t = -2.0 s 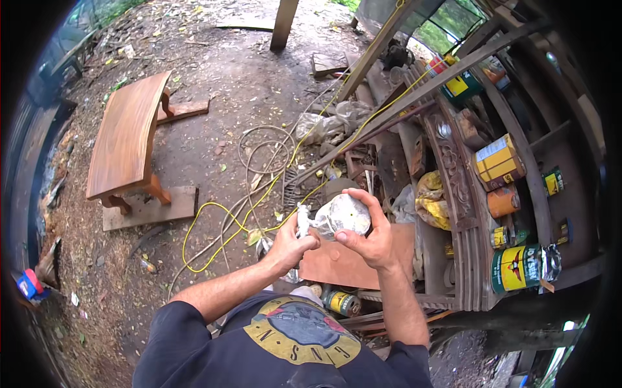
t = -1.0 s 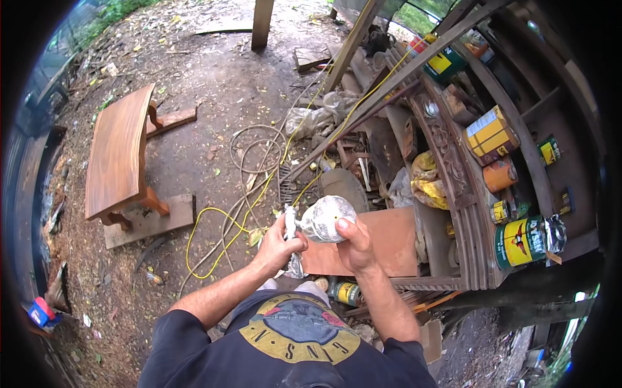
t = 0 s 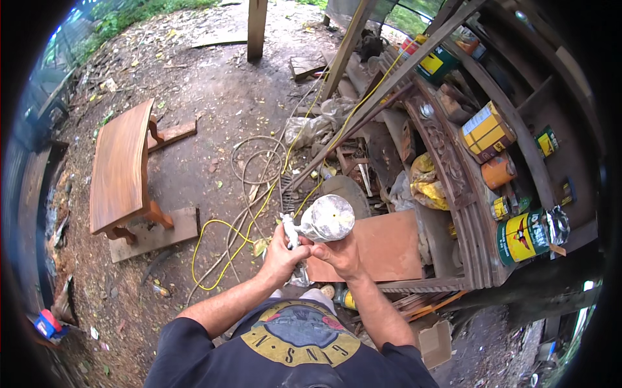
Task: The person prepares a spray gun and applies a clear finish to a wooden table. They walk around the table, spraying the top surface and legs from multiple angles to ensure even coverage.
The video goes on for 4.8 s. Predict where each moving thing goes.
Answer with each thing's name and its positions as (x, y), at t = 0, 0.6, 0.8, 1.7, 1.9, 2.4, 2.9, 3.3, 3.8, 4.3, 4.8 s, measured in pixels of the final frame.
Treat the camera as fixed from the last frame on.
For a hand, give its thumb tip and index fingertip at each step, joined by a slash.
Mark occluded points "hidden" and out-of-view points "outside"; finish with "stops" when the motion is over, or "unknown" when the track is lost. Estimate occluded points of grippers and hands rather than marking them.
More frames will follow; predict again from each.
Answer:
paint spray gun with metal cup: (313, 225) (327, 222) (330, 221) (321, 221) (321, 222) (321, 220) (318, 216) (321, 216) (322, 216) (311, 211) (313, 210)
left hand: (311, 247)/(299, 228) (295, 234)/(283, 200) (326, 231)/(336, 178) (338, 233)/(350, 199) (336, 232)/(346, 198) (330, 232)/(353, 200) (332, 234)/(349, 197) (335, 238)/(355, 203) (341, 236)/(349, 204) (331, 240)/(360, 174) (320, 237)/(320, 177)
right hand: (313, 250)/(322, 213) (315, 238)/(335, 204) (311, 238)/(335, 202) (296, 238)/(331, 197) (296, 236)/(334, 196) (295, 236)/(331, 195) (294, 235)/(331, 191) (294, 234)/(332, 191) (294, 234)/(323, 195) (293, 238)/(327, 185) (294, 235)/(331, 190)

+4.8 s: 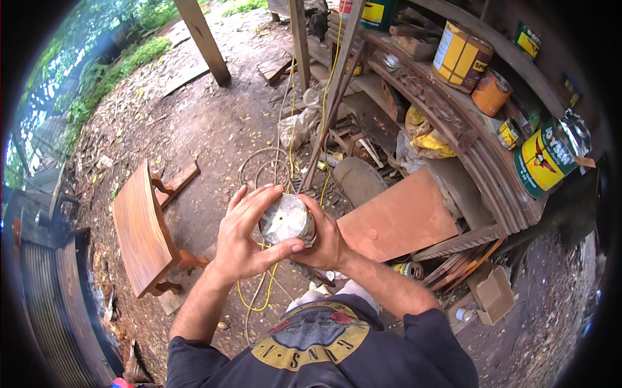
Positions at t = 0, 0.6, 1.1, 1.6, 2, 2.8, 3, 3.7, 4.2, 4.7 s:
paint spray gun with metal cup: (287, 223) (286, 219) (298, 223) (296, 238) (282, 282) (255, 354) (248, 358) (217, 344) (205, 310) (217, 315)
long tan air hose: (258, 177) (258, 177) (258, 177) (258, 177) (258, 177) (258, 177) (258, 177) (258, 177) (258, 177) (287, 229)
left hand: (300, 248)/(277, 190) (293, 257)/(270, 167) (296, 273)/(297, 257) (299, 270)/(303, 257) (304, 292)/(304, 289) (278, 355)/(278, 346) (269, 360)/(268, 353) (235, 349)/(232, 344) (221, 305)/(220, 304) (230, 311)/(231, 311)
right hand: (284, 250)/(300, 195) (280, 247)/(297, 189) (285, 241)/(303, 196) (290, 258)/(300, 219) (288, 302)/(273, 261) (389, 268)/(393, 268) (362, 272)/(370, 274) (341, 291)/(342, 291) (314, 259)/(315, 259) (305, 251)/(307, 247)

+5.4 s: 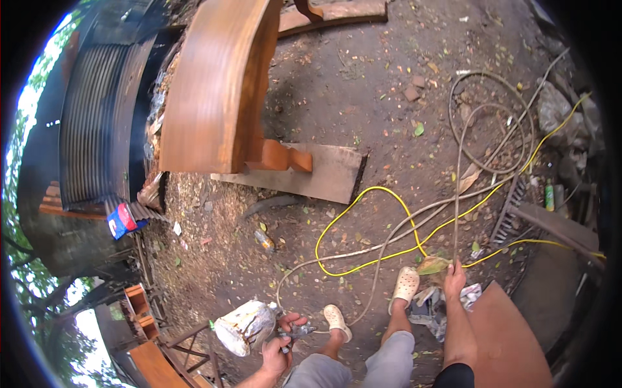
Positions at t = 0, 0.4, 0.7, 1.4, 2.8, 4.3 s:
paint spray gun with metal cup: (259, 326) (237, 359) (220, 375) outside hidden hidden
long tan air hose: (457, 209) (510, 207) (442, 311) outside outside outside
left hand: (285, 341)/(287, 330) (263, 378)/(265, 368) outside/(242, 385) outside unknown
right hand: (451, 266)/(456, 258) (489, 300)/(522, 253) (427, 354)/(438, 333) outside unknown

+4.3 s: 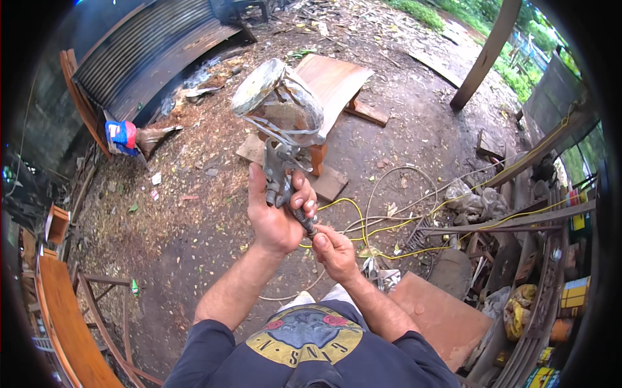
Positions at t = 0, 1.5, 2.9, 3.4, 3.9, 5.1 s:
paint spray gun with metal cup: (280, 141) (260, 158) (257, 155) (257, 156) (249, 154) (270, 174)
long tan air hose: (324, 254) (318, 259) (312, 255) (312, 256) (311, 255) (320, 274)
left hand: (246, 164)/(295, 186) (234, 190)/(281, 209) (232, 190)/(277, 208) (233, 192)/(277, 209) (230, 191)/(275, 206) (275, 205)/(295, 209)
right hand: (318, 237)/(308, 226) (306, 256)/(311, 238) (301, 246)/(298, 237) (306, 247)/(297, 245) (302, 243)/(296, 234) (297, 243)/(302, 204)

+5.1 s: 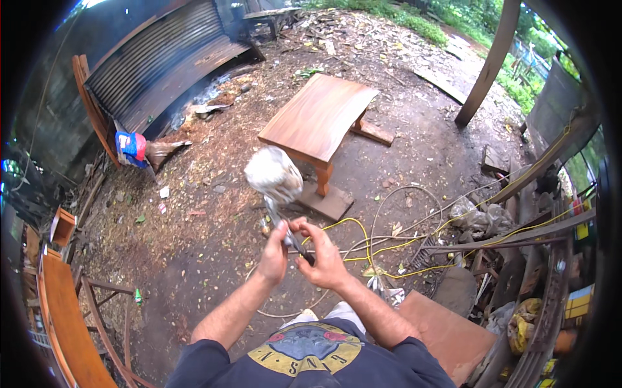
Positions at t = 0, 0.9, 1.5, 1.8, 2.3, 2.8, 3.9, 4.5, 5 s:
paint spray gun with metal cup: (275, 194) (338, 233) (391, 209) (387, 210) (396, 187) (385, 175) (377, 139) (390, 101) (396, 91)
long tan air hose: (321, 291) (327, 288) (371, 271) (377, 263) (394, 241) (392, 222) (390, 183) (402, 141) (411, 132)
left hand: (279, 224)/(299, 228) (277, 268)/(282, 268) (268, 309)/(263, 311) (275, 287)/(271, 291) (285, 265)/(281, 271) (290, 259)/(286, 267) (279, 213)/(276, 221) (297, 198)/(296, 206) (313, 190)/(313, 197)
right hand: (300, 260)/(305, 223) (329, 271)/(333, 252) (378, 244)/(377, 238) (384, 240)/(383, 233) (392, 215)/(390, 210) (387, 201)/(383, 193) (376, 159)/(375, 153) (389, 118)/(389, 116) (395, 104)/(396, 103)

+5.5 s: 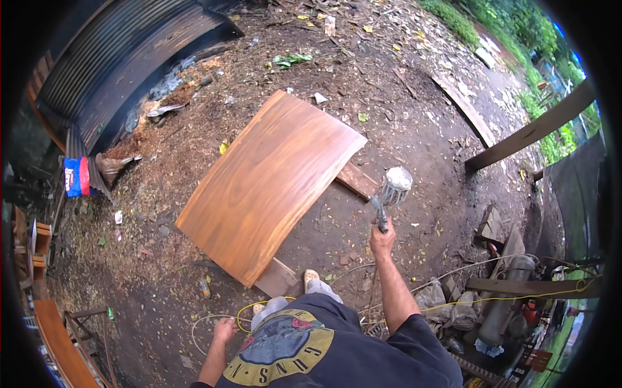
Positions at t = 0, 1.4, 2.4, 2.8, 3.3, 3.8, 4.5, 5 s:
paint spray gun with metal cup: (390, 195) (333, 281) (322, 343) (364, 323) (419, 296) (396, 302) (380, 320) (425, 360)
long tan air hose: (373, 286) (347, 339) (334, 386) (361, 375) (391, 350) (391, 347) (367, 377) outside
left hand: (232, 319)/(234, 322) (228, 326)/(228, 328) (224, 356)/(224, 358) (240, 359)/(238, 361) (265, 355)/(263, 356) (268, 365)/(265, 368) (344, 361)/(339, 348) (234, 380)/(231, 380)
right hand: (377, 225)/(377, 221) (339, 311)/(338, 303) (331, 368)/(330, 360) (363, 350)/(365, 341) (404, 321)/(408, 315) (397, 329)/(398, 321) (367, 351)/(360, 342) (388, 374)/(389, 363)

